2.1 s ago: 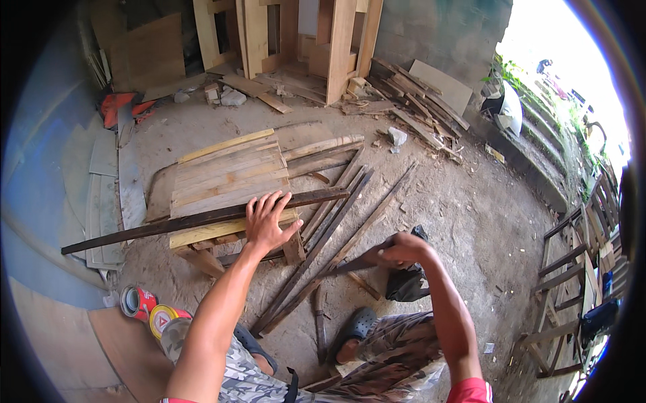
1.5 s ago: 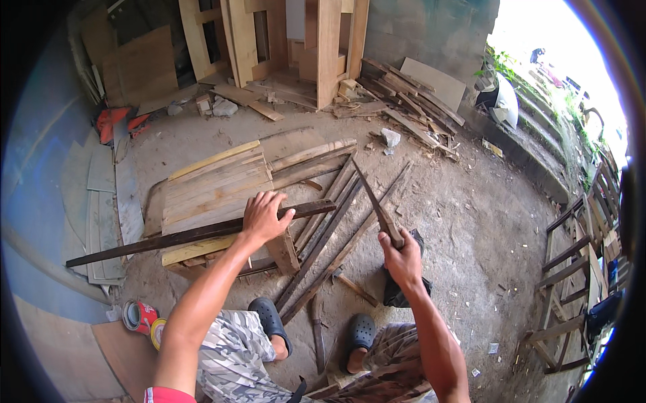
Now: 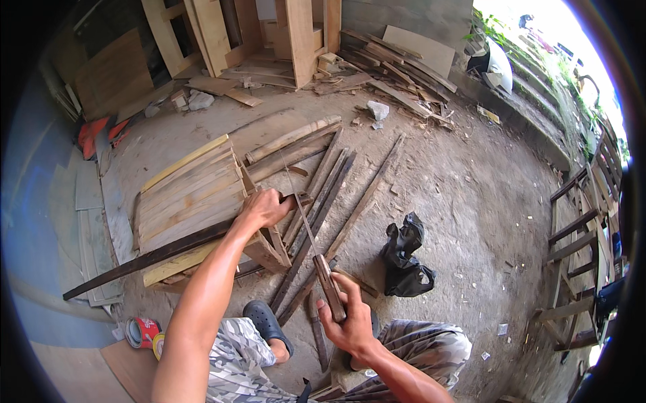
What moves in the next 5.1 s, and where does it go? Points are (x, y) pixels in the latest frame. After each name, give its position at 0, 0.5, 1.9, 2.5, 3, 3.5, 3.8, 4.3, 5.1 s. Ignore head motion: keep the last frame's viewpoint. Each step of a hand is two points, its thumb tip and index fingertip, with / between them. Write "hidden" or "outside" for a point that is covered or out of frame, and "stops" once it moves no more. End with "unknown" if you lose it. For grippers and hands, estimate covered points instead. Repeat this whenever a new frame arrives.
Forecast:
hand saw with wooden handle: (314, 245) (322, 253) (322, 251) (322, 247) (325, 254) (323, 262) (314, 236) (326, 258) (305, 207)
right hand: (320, 305)/(339, 276) (335, 307)/(347, 278) (327, 301)/(340, 271) (333, 297)/(346, 269) (340, 313)/(354, 285) (336, 321)/(350, 293) (317, 275)/(328, 246) (337, 309)/(350, 279) (320, 252)/(330, 225)

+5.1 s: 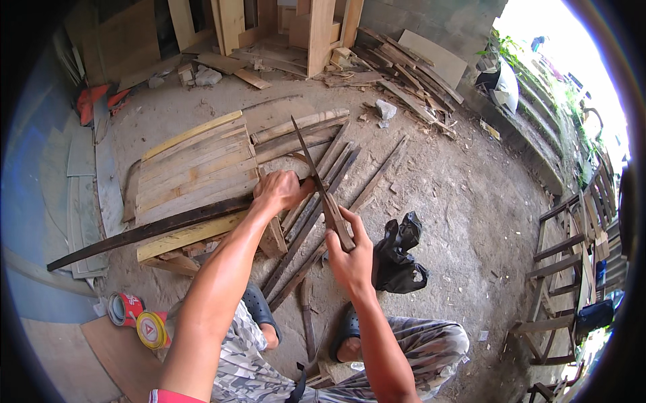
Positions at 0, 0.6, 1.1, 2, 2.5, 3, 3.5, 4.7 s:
hand saw with wooden handle: (322, 191) (326, 198) (341, 232) (329, 208) (322, 192) (337, 221) (346, 246) (341, 274)
left hand: (311, 179)/(285, 196) (300, 172)/(289, 187) (305, 174)/(292, 195) (299, 177)/(292, 184) (297, 173)/(287, 188) (301, 176)/(290, 193) (303, 174)/(290, 196) (299, 173)/(285, 193)
right hand: (333, 238)/(344, 212) (337, 241)/(346, 218) (353, 290)/(363, 262) (340, 260)/(348, 234) (331, 237)/(341, 213) (343, 267)/(351, 241) (359, 308)/(369, 279) (351, 329)/(363, 299)

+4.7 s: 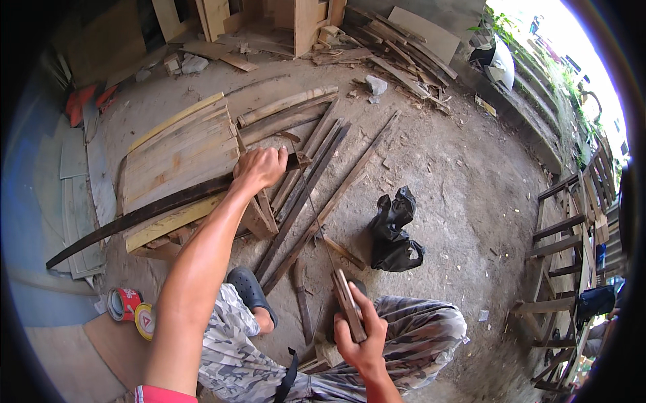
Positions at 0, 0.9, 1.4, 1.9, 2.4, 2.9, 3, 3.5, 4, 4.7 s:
hand saw with wooden handle: (326, 250) (294, 154) (314, 194) (326, 233) (323, 228) (302, 181) (315, 217) (305, 181) (341, 258) (347, 247)
left hand: (282, 149)/(270, 170) (278, 148)/(270, 164) (287, 146)/(277, 166) (290, 150)/(277, 174) (288, 147)/(276, 170) (277, 148)/(272, 165) (286, 150)/(277, 170) (284, 147)/(272, 163) (289, 144)/(272, 166) (302, 189)/(283, 163)
right hand: (338, 310)/(350, 277) (309, 208)/(319, 180) (328, 244)/(335, 210) (346, 304)/(353, 267) (338, 290)/(347, 253) (313, 236)/(324, 202) (332, 289)/(343, 252) (313, 236)/(325, 203) (364, 357)/(376, 322) (364, 338)/(379, 308)

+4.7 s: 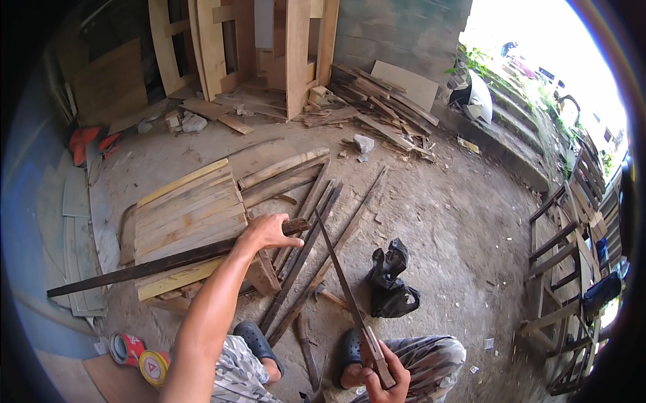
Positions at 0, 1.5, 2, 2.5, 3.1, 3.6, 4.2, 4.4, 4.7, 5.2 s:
hand saw with wooden handle: (347, 294) (328, 288) (308, 246) (330, 290) (327, 284) (315, 253) (307, 238) (331, 296) (301, 219) (321, 264)
left hand: (303, 247)/(285, 223) (293, 237)/(278, 227) (276, 236)/(269, 231) (272, 233)/(271, 229) (272, 229)/(270, 231) (273, 229)/(270, 226) (273, 227)/(270, 228) (278, 231)/(274, 230) (279, 231)/(270, 226) (274, 227)/(272, 229)
right hand: (369, 370)/(380, 343) (347, 360)/(358, 331) (315, 287)/(324, 257) (344, 352)/(354, 316) (342, 333)/(347, 294) (330, 296)/(334, 261) (319, 280)/(325, 247) (349, 350)/(355, 319) (313, 260)/(317, 229) (335, 310)/(340, 278)

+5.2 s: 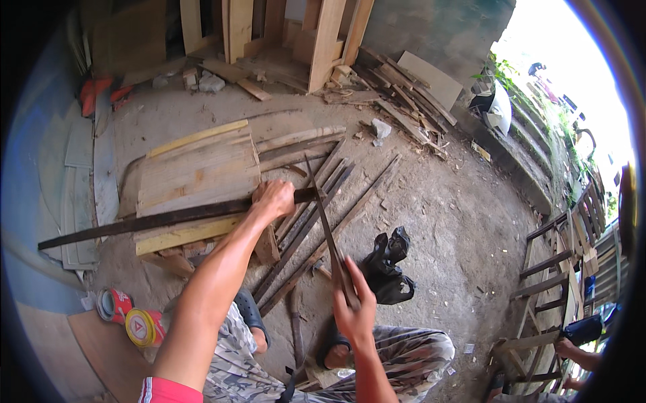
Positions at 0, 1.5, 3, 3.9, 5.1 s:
hand saw with wooden handle: (331, 242) (316, 197) (338, 268) (318, 192) (330, 225)
right hand: (338, 290)/(348, 259) (321, 240)/(332, 209) (347, 325)/(355, 294) (328, 230)/(335, 201) (336, 265)/(347, 230)

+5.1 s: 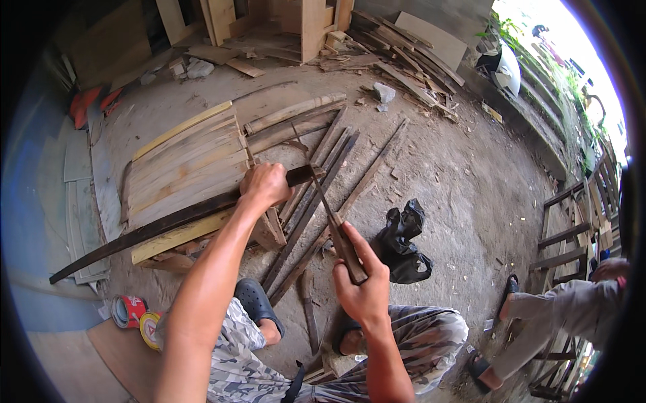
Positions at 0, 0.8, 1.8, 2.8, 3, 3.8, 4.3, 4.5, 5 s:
hand saw with wooden handle: (329, 212) (328, 195) (338, 261) (315, 173) (339, 249) (340, 249) (343, 248) (350, 242) (340, 251)
right hand: (340, 258)/(349, 217) (335, 240)/(341, 202) (352, 325)/(360, 291) (327, 223)/(333, 186) (355, 309)/(361, 272) (366, 315)/(371, 273) (367, 323)/(374, 283) (365, 298)/(369, 257) (359, 318)/(366, 280)

